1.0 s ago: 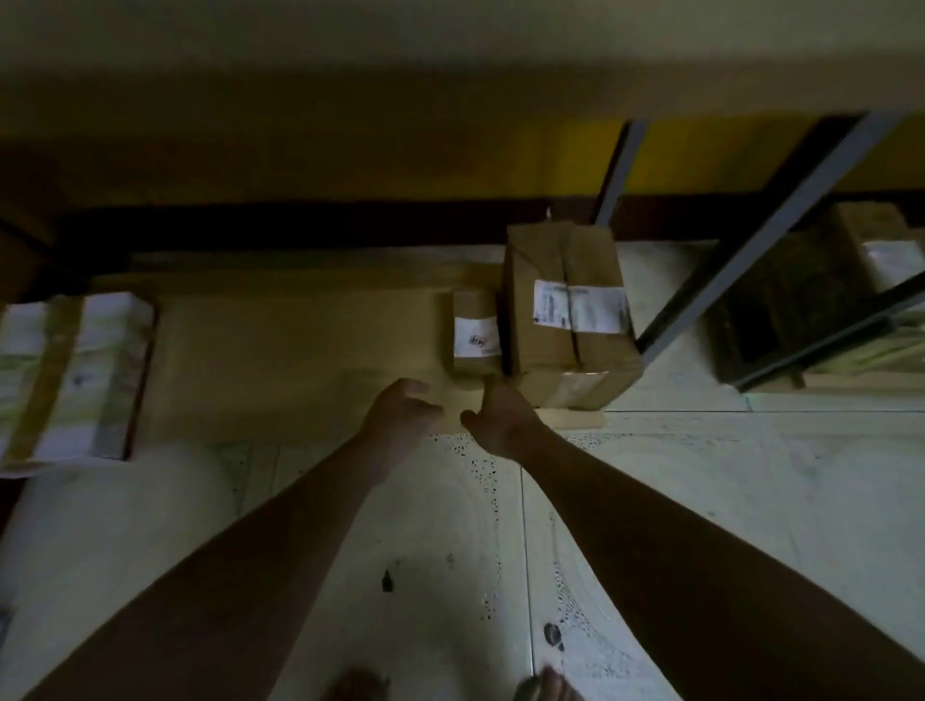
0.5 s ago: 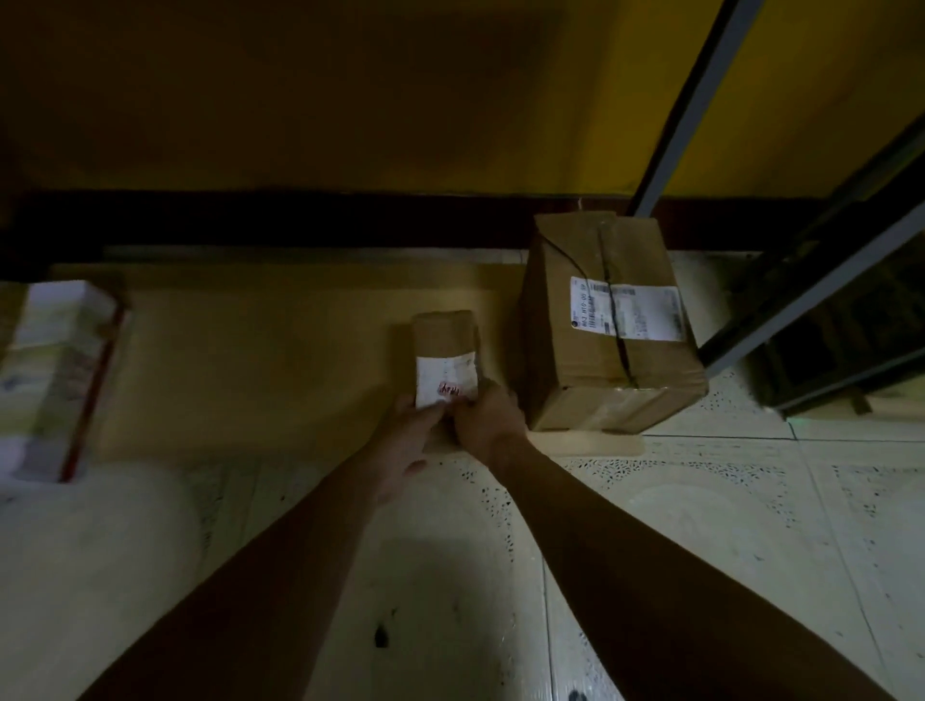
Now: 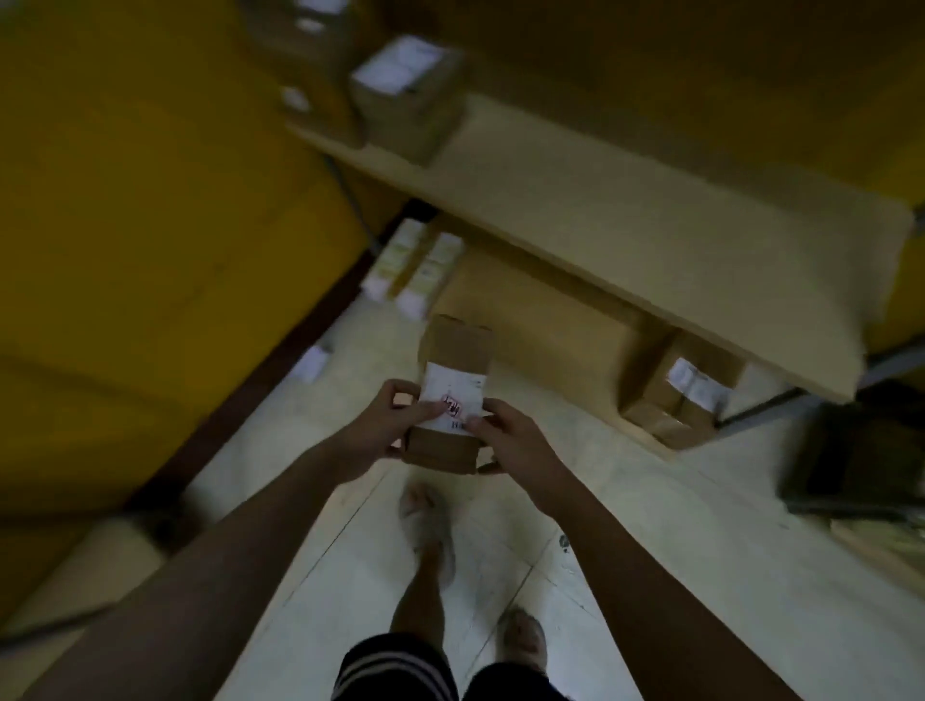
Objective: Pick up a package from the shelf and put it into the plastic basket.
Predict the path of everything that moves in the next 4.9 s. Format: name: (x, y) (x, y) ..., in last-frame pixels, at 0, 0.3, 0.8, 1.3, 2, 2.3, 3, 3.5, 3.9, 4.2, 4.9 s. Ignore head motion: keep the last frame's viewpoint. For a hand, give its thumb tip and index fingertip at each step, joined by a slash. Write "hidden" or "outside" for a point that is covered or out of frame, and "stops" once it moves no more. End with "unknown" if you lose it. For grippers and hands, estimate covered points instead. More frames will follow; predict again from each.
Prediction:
small narrow brown package with red-stamped white label: (449, 395) outside hidden hidden hidden hidden hidden hidden hidden hidden hidden
left hand: (451, 402)/(425, 393) outside/(24, 700) unknown
right hand: (465, 417)/(462, 402) outside/(74, 640) unknown

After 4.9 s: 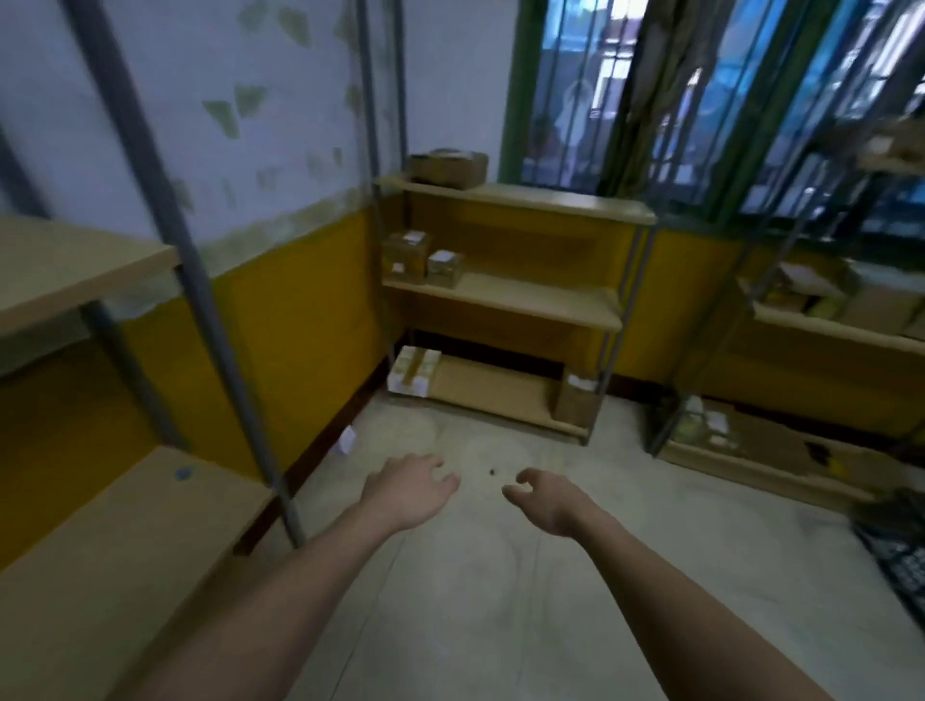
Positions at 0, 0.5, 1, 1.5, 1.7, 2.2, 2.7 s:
left hand: (456, 472)/(439, 461) (551, 369)/(536, 369) (551, 341)/(543, 345) (559, 392)/(553, 391) (572, 389)/(562, 386) (560, 389)/(550, 384) (552, 384)/(544, 376)
right hand: (502, 482)/(519, 475) (588, 381)/(598, 388) (581, 349)/(584, 358) (581, 389)/(583, 396) (592, 393)/(594, 399) (579, 396)/(582, 396) (575, 394)/(577, 387)

